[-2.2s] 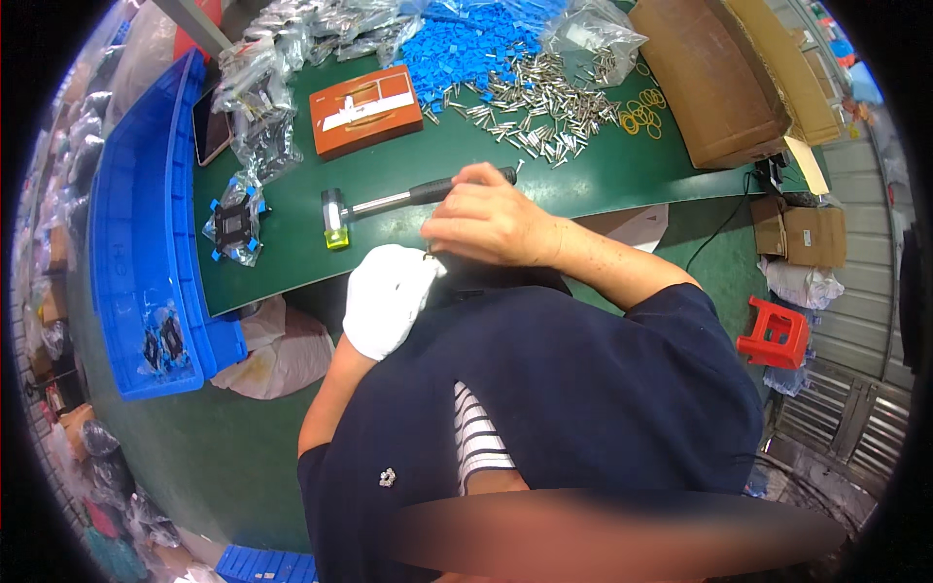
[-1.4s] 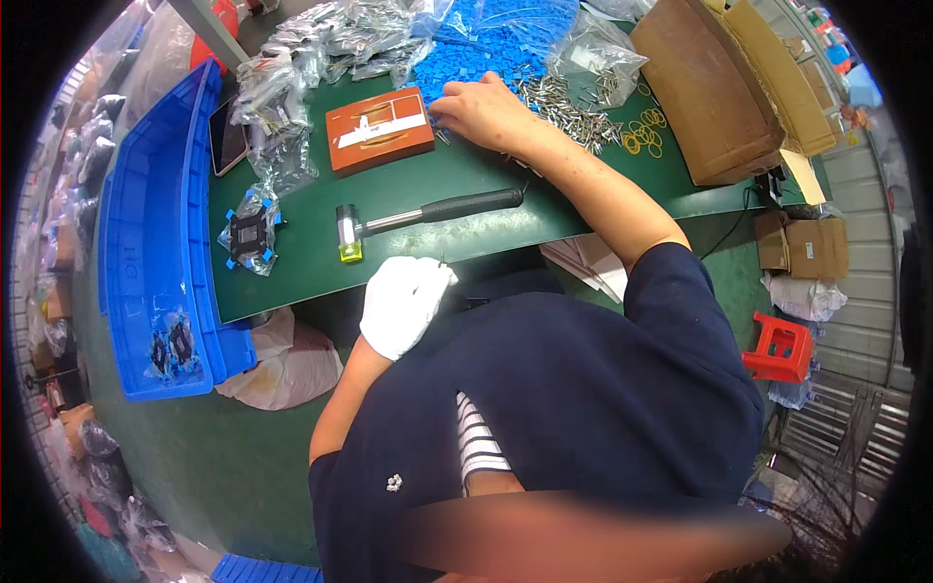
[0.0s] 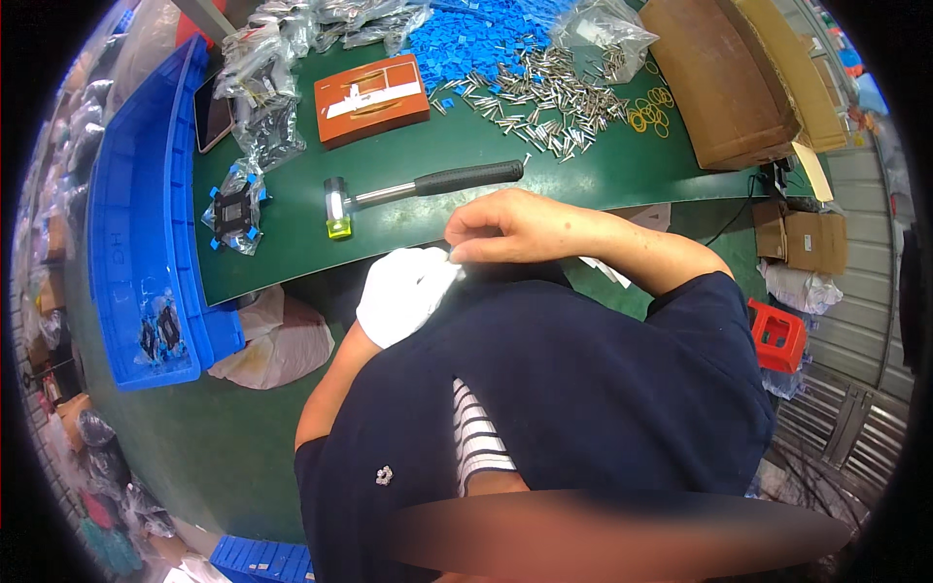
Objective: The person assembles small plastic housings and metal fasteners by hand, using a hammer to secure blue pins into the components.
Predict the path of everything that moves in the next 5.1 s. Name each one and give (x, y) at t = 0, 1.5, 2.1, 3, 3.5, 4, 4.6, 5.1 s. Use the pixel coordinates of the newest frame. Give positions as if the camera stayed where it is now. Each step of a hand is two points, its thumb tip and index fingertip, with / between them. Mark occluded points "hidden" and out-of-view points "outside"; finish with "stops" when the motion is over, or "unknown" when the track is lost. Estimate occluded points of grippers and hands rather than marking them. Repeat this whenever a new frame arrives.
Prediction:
black X-shaped bracket with blue clips: hidden hidden (462, 228) (458, 252) (461, 258) (450, 271) (456, 283) (450, 296)
metal screw pin: hidden hidden hidden hidden hidden (502, 122) (452, 267) (439, 272)
left hand: (453, 272)/(449, 279) (473, 269)/(474, 278) (444, 239)/(457, 189) (437, 249)/(450, 227) (445, 252)/(458, 235) (437, 266)/(450, 248) (451, 275)/(448, 260) (450, 279)/(447, 266)
right hand: (459, 258)/(462, 248) (474, 265)/(498, 266) (544, 94)/(552, 86) (549, 80)/(552, 76) (524, 90)/(528, 79) (509, 124)/(499, 109) (461, 278)/(456, 260) (442, 275)/(445, 259)

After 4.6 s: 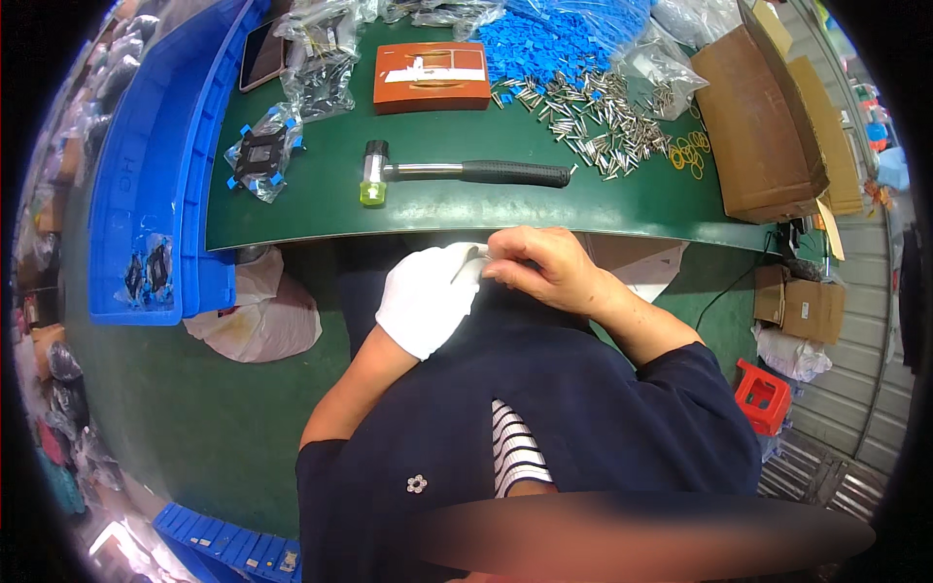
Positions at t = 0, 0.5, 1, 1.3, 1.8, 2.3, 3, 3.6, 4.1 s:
black X-shaped bracket with blue clips: (481, 277) (473, 289) (464, 301) (469, 310) stops
metal screw pin: (483, 258) (467, 260) (452, 263) (459, 273) (459, 277) (467, 282) stops
left hand: (477, 268)/(475, 253) (473, 273)/(471, 261) (451, 278)/(466, 277) (459, 284)/(470, 288) (460, 288)/(462, 297) (461, 301)/(460, 311) stops
right hand: (489, 272)/(488, 252) (470, 264)/(478, 247) (470, 260)/(455, 242) (466, 267)/(464, 254) (468, 272)/(467, 261) (482, 278)/(478, 262) (506, 96)/(502, 90) (506, 107)/(529, 104) (523, 118)/(537, 111)

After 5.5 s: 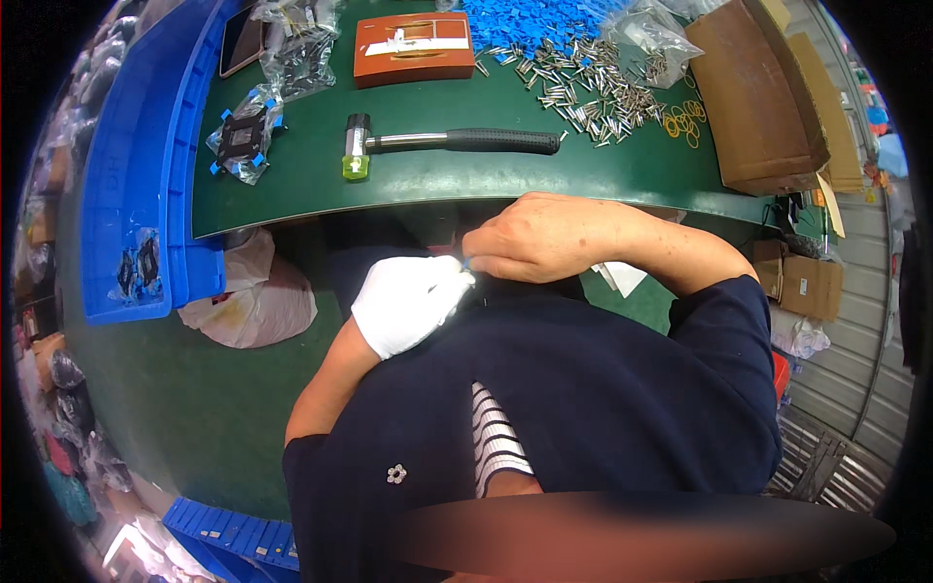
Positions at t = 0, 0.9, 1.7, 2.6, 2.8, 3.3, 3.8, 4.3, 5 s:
black X-shaped bracket with blue clips: (475, 290) (478, 299) (471, 295) (473, 292) (474, 292) (477, 301) (480, 303) (450, 294) (358, 188)
small blue plastic clip: hidden hidden (466, 218) (465, 262) (466, 263) hidden hidden hidden hidden
left hand: (463, 279)/(451, 293) (469, 292)/(451, 299) (458, 282)/(454, 293) (458, 282)/(452, 291) (460, 283)/(451, 294) (469, 297)/(457, 300) (468, 300)/(457, 303) (442, 275)/(451, 289) (347, 209)/(352, 177)
right hand: (485, 269)/(489, 258) (485, 279)/(498, 267) (478, 227)/(489, 223) (482, 265)/(490, 255) (482, 267)/(491, 257) (486, 278)/(500, 263) (480, 281)/(512, 272) (448, 277)/(490, 277) (441, 159)/(450, 141)

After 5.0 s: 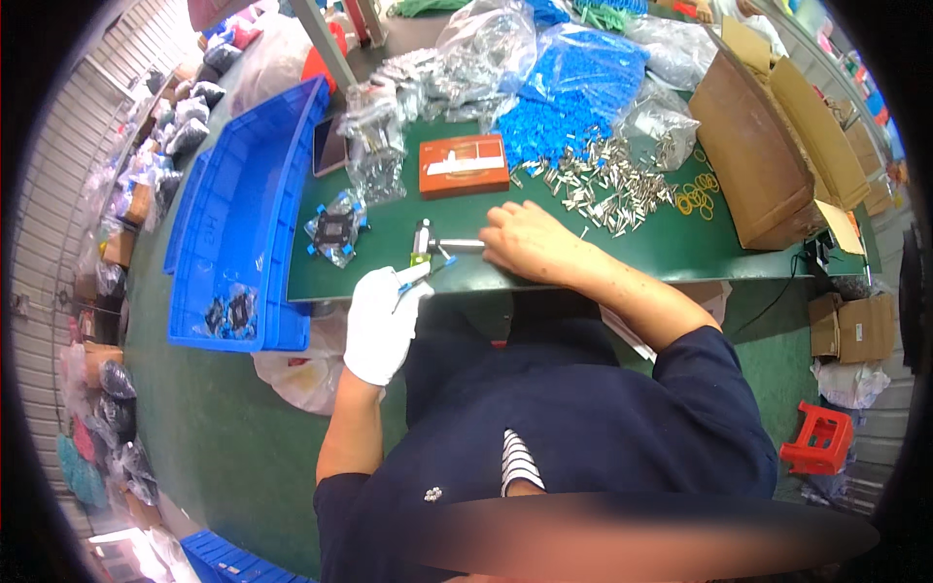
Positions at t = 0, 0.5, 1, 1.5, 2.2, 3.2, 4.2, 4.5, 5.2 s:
mallet with black grip and yellow-green tip: (488, 245) (573, 173) (544, 175) (524, 137) (558, 163) (529, 137) (493, 245) stops
black X-shaped bracket with blue clips: (423, 277) (448, 159) (456, 151) (456, 152) (430, 163) (457, 148) (374, 255) (375, 266) (317, 284)
small clear bag of metal hardware: hidden hidden hidden hidden hidden hidden hidden (495, 66) (298, 203)
left hand: (414, 292)/(418, 269) (439, 163)/(449, 150) (448, 150)/(432, 154) (452, 155)/(442, 156) (424, 171)/(414, 160) (450, 152)/(442, 146) (354, 256)/(356, 245) (358, 266)/(359, 256) (294, 282)/(303, 275)
right hand: (489, 258)/(496, 242) (564, 196)/(561, 181) (545, 198)/(540, 179) (529, 152)/(519, 127) (564, 180)/(556, 156) (534, 151)/(524, 130) (492, 83)/(488, 80) (501, 56)/(499, 50) (367, 208)/(341, 212)

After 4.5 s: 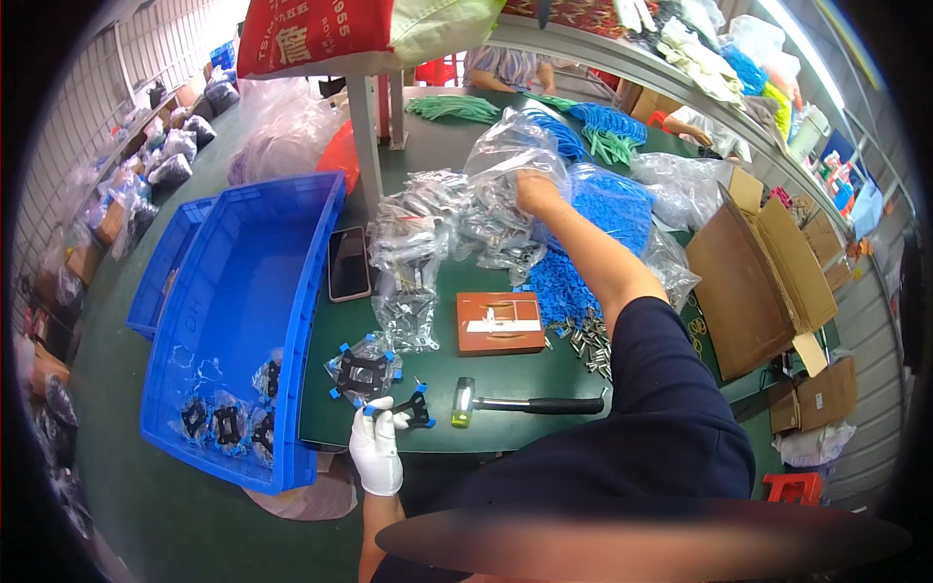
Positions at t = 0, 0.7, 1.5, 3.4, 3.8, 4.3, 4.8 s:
black X-shaped bracket with blue clips: (402, 412) (347, 431) (363, 366) (359, 361) (362, 353) (353, 353) (362, 357)
small clear bag of metal hardware: (518, 201) (348, 346) (371, 350) stops
left hand: (384, 411)/(384, 399) (321, 425)/(329, 417) (344, 339)/(345, 342) (370, 320)/(355, 329) (363, 316)/(350, 326) (349, 310)/(339, 321) (357, 315)/(344, 327)
right hand: (520, 187)/(517, 180) (399, 353)/(370, 352) (430, 369)/(401, 367) (440, 355)/(418, 351) (418, 347)/(395, 339) (403, 351)/(381, 343) (407, 355)/(384, 346)

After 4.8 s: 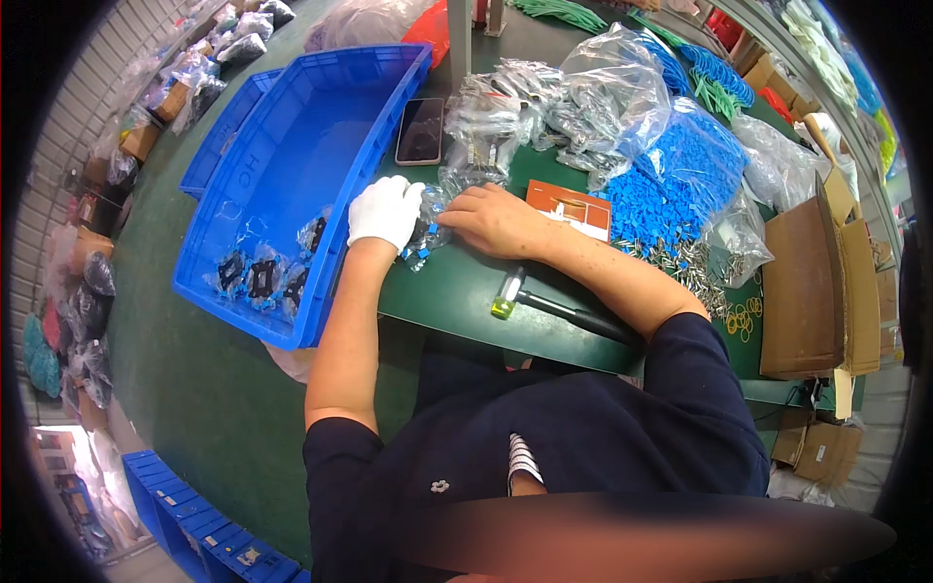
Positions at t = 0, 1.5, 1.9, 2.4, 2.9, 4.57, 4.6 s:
left hand: (420, 185)/(404, 196) (424, 239)/(422, 224) (431, 229)/(424, 218) (417, 218)/(415, 207) (427, 234)/(419, 221) (490, 249)/(491, 228) (490, 253)/(491, 233)
right hand: (463, 235)/(441, 220) (458, 210)/(446, 197) (458, 215)/(442, 196) (477, 166)/(466, 153) (482, 190)/(486, 176) stops

